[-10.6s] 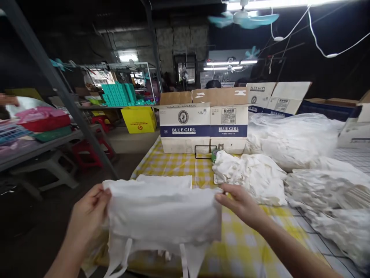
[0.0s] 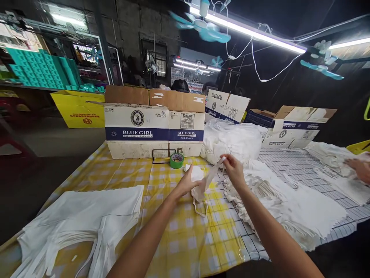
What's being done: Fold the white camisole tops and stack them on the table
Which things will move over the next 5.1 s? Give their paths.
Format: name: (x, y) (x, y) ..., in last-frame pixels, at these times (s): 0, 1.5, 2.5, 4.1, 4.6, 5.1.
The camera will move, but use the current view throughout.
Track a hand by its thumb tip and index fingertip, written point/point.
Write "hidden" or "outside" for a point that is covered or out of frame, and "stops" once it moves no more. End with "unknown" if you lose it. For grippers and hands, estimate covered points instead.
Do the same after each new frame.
white camisole top: (203, 185) (174, 223) (179, 245) hidden outside outside
left hand: (203, 183)/(196, 166) (154, 217)/(155, 214) (129, 184)/(126, 188) (126, 199)/(120, 205) unknown
right hand: (223, 159)/(219, 159) (189, 193)/(188, 188) (227, 176)/(228, 176) (320, 167)/(301, 171) unknown

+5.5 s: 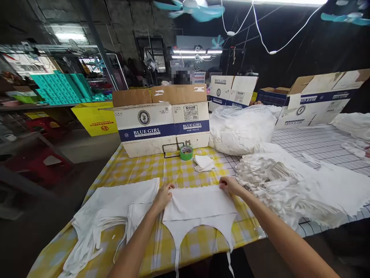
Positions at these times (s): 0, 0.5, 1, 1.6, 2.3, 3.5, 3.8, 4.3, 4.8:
white camisole top: (199, 206) (197, 195) stops
left hand: (170, 194)/(175, 189) (175, 195)/(178, 182) (183, 215)/(183, 202) (229, 216)/(228, 199) (230, 225)/(227, 199) unknown
right hand: (218, 184)/(221, 185) (215, 185)/(212, 174) (236, 238)/(236, 245) (259, 270)/(250, 266) (240, 242)/(233, 245) (238, 258)/(231, 259) (241, 264)/(236, 263) outside (280, 270)/(273, 271)

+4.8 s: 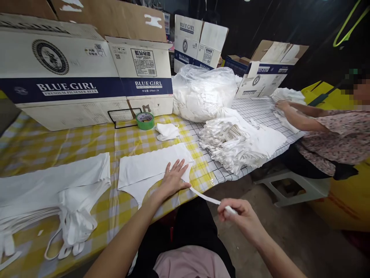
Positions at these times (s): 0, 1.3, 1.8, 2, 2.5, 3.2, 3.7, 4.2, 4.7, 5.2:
white camisole top: (153, 168) (156, 170) (159, 170) (161, 169) (153, 168) (153, 167) (154, 167) (153, 168) (152, 172) (147, 179)
left hand: (190, 184)/(189, 165) (175, 172)/(175, 170) (174, 172)/(174, 171) (174, 171)/(174, 169) (172, 167)/(172, 167) (172, 167)/(171, 168) (173, 166)/(172, 168) (165, 181)/(170, 169) (131, 202)/(136, 186) (133, 203)/(138, 187)
right hand: (225, 210)/(219, 213) (180, 169)/(182, 174) (176, 169)/(178, 171) (174, 169)/(176, 171) (176, 163)/(176, 167) (177, 164)/(177, 167) (173, 164)/(174, 168) (197, 197)/(198, 190) (137, 258)/(136, 247) outside

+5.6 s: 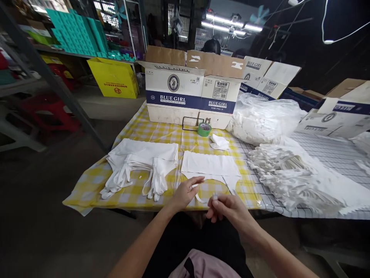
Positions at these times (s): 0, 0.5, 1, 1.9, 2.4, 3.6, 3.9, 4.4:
left hand: (199, 188)/(205, 178) (205, 186)/(208, 182) (201, 180)/(204, 176) (200, 168)/(201, 170) (201, 166)/(202, 168) (197, 167)/(202, 166) (196, 165)/(200, 165) (190, 152)/(185, 152)
right hand: (214, 201)/(209, 208) (207, 182)/(208, 192) (203, 179)/(202, 180) (206, 167)/(204, 170) (207, 167)/(204, 170) (208, 205)/(206, 195) (204, 226)/(204, 205) (233, 157)/(235, 158)

